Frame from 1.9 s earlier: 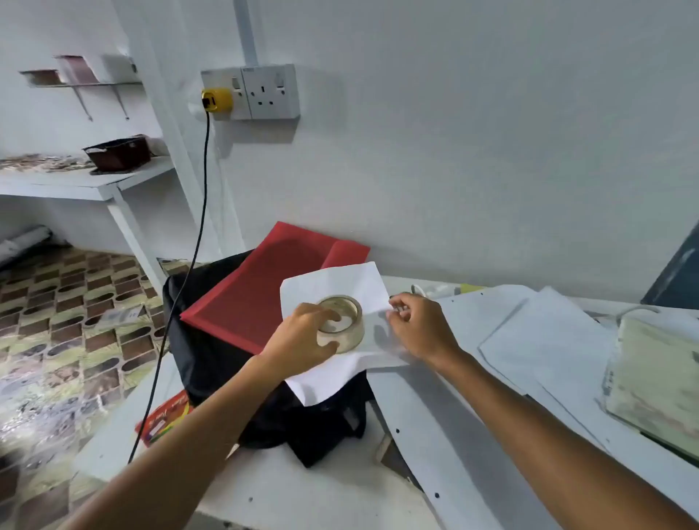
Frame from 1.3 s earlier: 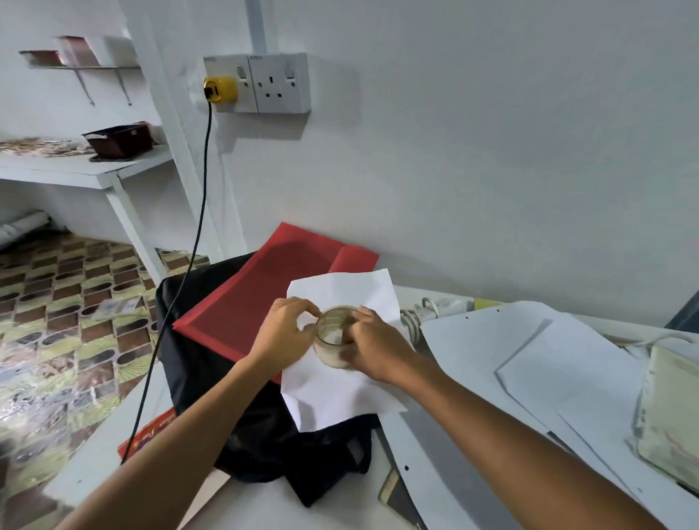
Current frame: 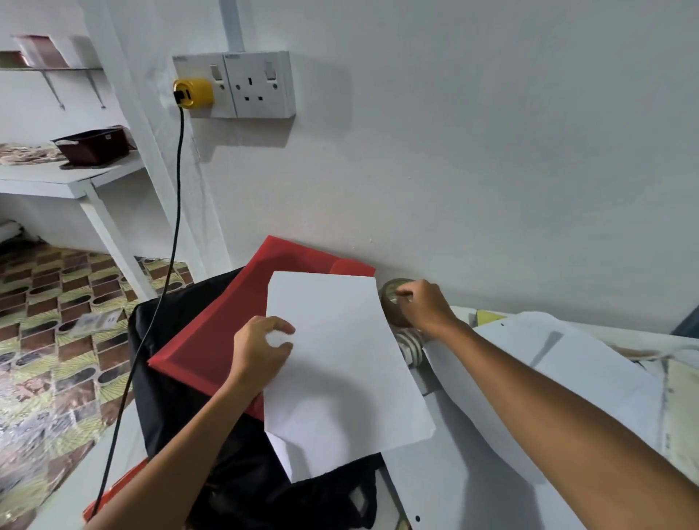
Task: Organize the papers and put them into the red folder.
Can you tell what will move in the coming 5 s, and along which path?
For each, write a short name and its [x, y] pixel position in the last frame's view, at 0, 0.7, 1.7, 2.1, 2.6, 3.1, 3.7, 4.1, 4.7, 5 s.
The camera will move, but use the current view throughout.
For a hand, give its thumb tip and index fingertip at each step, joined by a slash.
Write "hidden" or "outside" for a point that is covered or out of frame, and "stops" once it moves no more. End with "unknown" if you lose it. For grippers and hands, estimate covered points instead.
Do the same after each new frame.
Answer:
stack of white papers: [339, 369] [405, 318] [400, 338] [340, 351] [307, 365] [306, 381] [255, 426] [281, 354] [337, 362] [351, 388]
white paper sheet: [470, 470] [470, 470] [470, 470] [470, 470] outside [474, 433] [338, 347] [305, 329] hidden hidden
white paper sheet: [497, 361] [497, 361] [533, 386] [502, 374] [502, 374] [502, 374] [502, 374] [502, 374] [502, 374] [506, 388]
left hand: [287, 346]/[293, 331] [366, 251]/[374, 232] [361, 353]/[367, 314] [294, 369]/[305, 330] [257, 380]/[264, 336] [259, 407]/[275, 358] [258, 394]/[234, 340] [219, 362]/[239, 324] [286, 363]/[291, 332] [305, 383]/[317, 345]
right hand: [405, 302]/[405, 311] [453, 311]/[443, 295] [493, 407]/[505, 402] [434, 421]/[440, 399] [403, 469]/[410, 469] [376, 355]/[385, 364] [252, 337]/[249, 347] [336, 323]/[338, 311] [380, 379]/[366, 350] [442, 360]/[446, 347]

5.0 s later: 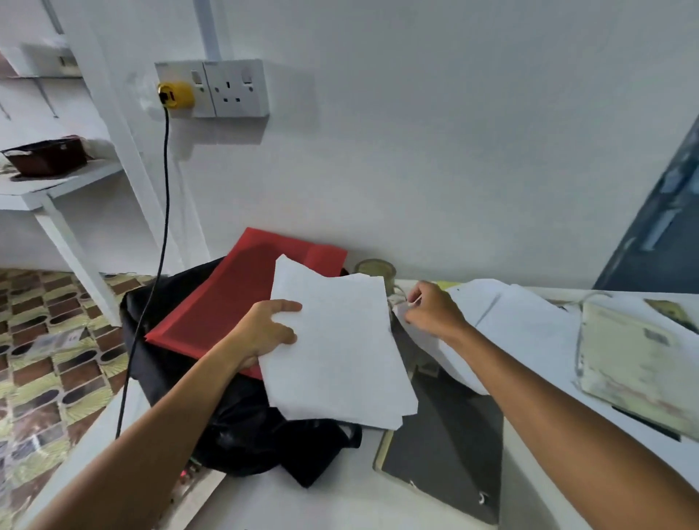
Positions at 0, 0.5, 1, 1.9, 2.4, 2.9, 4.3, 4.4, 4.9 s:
stack of white papers: [333, 344] [338, 353] [338, 355] [350, 357] [374, 325] [403, 356] [371, 376] [383, 351] [383, 303]
white paper sheet: [459, 328] [460, 307] [446, 289] [360, 351] hidden hidden hidden hidden hidden
white paper sheet: [524, 333] [524, 333] [524, 333] [524, 333] [524, 329] [528, 329] [395, 346] [384, 347] hidden
left hand: [293, 341]/[301, 310] [293, 348]/[303, 317] [294, 348]/[302, 315] [313, 344]/[314, 306] [348, 307]/[357, 272] [363, 344]/[373, 316] [360, 335]/[349, 297] [346, 334]/[330, 273] [338, 298]/[347, 282]
right hand: [408, 314]/[410, 304] [403, 336]/[421, 321] [409, 291]/[410, 307] [338, 337]/[333, 334] [466, 372]/[470, 329] [488, 344]/[490, 349] [390, 256]/[386, 263] [398, 250]/[393, 265] [425, 307]/[425, 306]

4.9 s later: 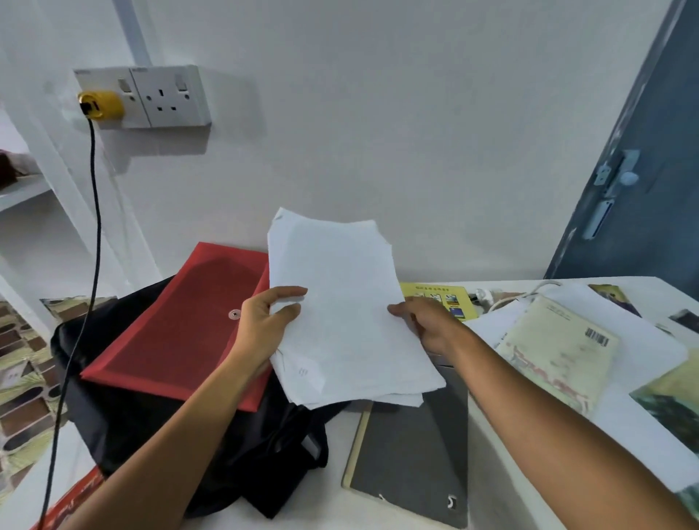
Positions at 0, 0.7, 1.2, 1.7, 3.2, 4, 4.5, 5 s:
stack of white papers: [344, 311] [408, 322] [441, 325] [447, 312] [534, 315] [476, 322] [497, 319] [483, 330]
white paper sheet: [639, 341] [639, 341] [639, 341] [639, 341] [627, 339] [642, 205] [559, 245] [487, 315]
cream book with barcode: [559, 352] [562, 347] [586, 356] [632, 329] outside stops
left hand: [297, 311]/[304, 294] [374, 315]/[383, 285] [410, 319]/[417, 289] [418, 324]/[429, 295] [508, 312]/[512, 284] [445, 321]/[451, 294] [462, 304]/[461, 295] [482, 320]/[444, 288]
right hand: [387, 312]/[387, 310] [536, 342]/[537, 327] [552, 361]/[510, 324] [560, 329]/[544, 313] [600, 303]/[626, 305] outside [602, 262]/[598, 245] [536, 324]/[530, 301]

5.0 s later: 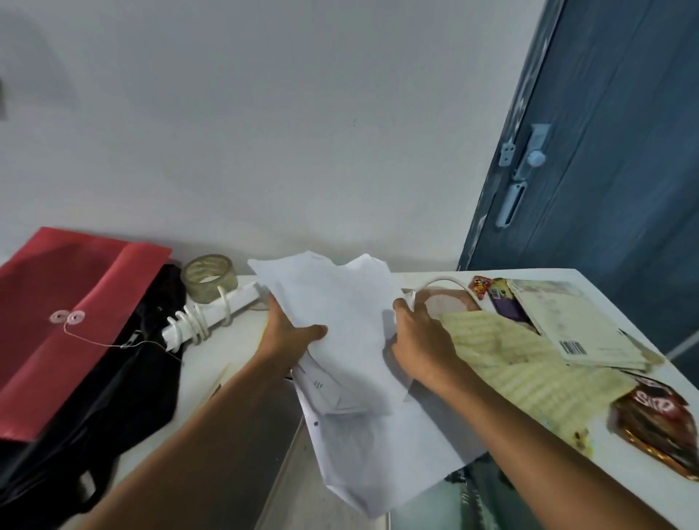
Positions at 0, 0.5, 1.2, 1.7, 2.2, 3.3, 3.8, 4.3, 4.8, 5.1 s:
stack of white papers: [336, 339] [314, 324] [320, 355] [327, 359] [336, 371] [324, 250] [309, 262] [310, 223] [312, 234] [315, 245]
white paper sheet: [388, 443] [394, 434] [440, 265] [449, 227] [355, 333] hidden hidden hidden hidden hidden
left hand: [331, 329]/[301, 288] [288, 321]/[249, 252] [277, 358]/[284, 314] [282, 358]/[288, 312] [284, 300]/[300, 317] [265, 256]/[227, 206] [261, 242]/[252, 222] [272, 208]/[269, 224] [277, 258]/[276, 270] [276, 241]/[256, 232]
right hand: [397, 332]/[397, 304] [407, 348]/[424, 325] [492, 233]/[487, 229] [503, 232]/[497, 223] [401, 308]/[391, 301] [377, 254]/[374, 240] [360, 246]/[365, 234] [346, 217]/[350, 207] [353, 226]/[348, 218] [362, 208]/[367, 201]

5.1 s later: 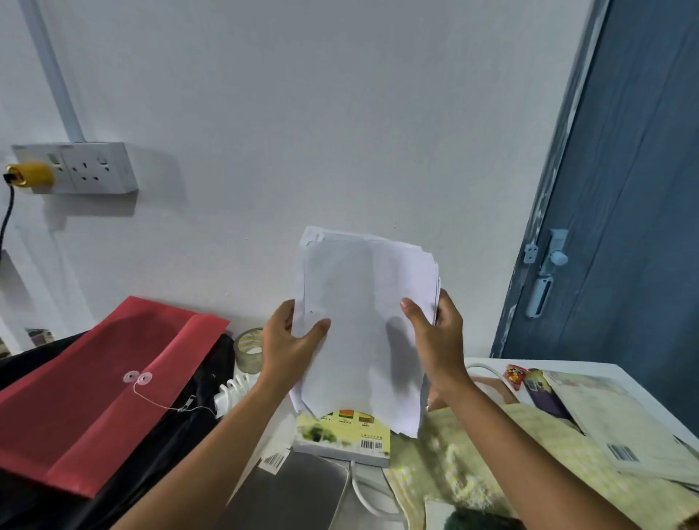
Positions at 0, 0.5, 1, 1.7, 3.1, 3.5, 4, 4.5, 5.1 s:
stack of white papers: [364, 328] [357, 330] [357, 322] [358, 322] [366, 448] [372, 351] [370, 324] [373, 324] [368, 337]
left hand: [331, 322]/[315, 314] [326, 336]/[320, 329] [334, 351]/[329, 351] [327, 374]/[300, 332] [316, 448]/[336, 413] [317, 379]/[332, 342] [329, 325]/[283, 269] [327, 273]/[327, 279] [333, 329]/[330, 329]
right hand: [406, 299]/[410, 294] [398, 307]/[395, 310] [386, 336]/[388, 332] [394, 348]/[398, 337] [409, 420]/[417, 383] [412, 360]/[415, 347] [413, 305]/[418, 312] [426, 282]/[439, 314] [415, 304]/[414, 309]

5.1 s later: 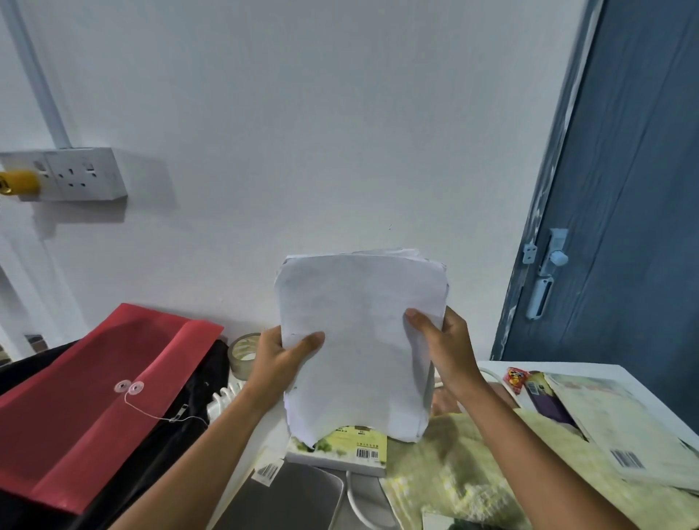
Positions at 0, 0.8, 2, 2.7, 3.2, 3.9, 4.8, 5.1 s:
stack of white papers: [360, 344] [358, 331] [213, 365] [198, 315] [256, 392] [233, 399] [175, 397] [158, 408]
red string-tie folder: [98, 399] [98, 399] [98, 399] [82, 408] [105, 402] [97, 399] [107, 389] [98, 396]
left hand: [324, 337]/[322, 336] [320, 382]/[280, 320] [111, 399]/[109, 377] [148, 418]/[162, 415] [122, 469]/[113, 444] [130, 476]/[101, 389] [92, 455]/[125, 388] [83, 461]/[122, 393]
right hand: [409, 310]/[408, 314] [396, 357]/[396, 350] [249, 379]/[253, 365] [220, 348]/[225, 334] [281, 380]/[279, 372] [262, 378]/[270, 369] [206, 387]/[213, 364] [180, 404]/[185, 383]

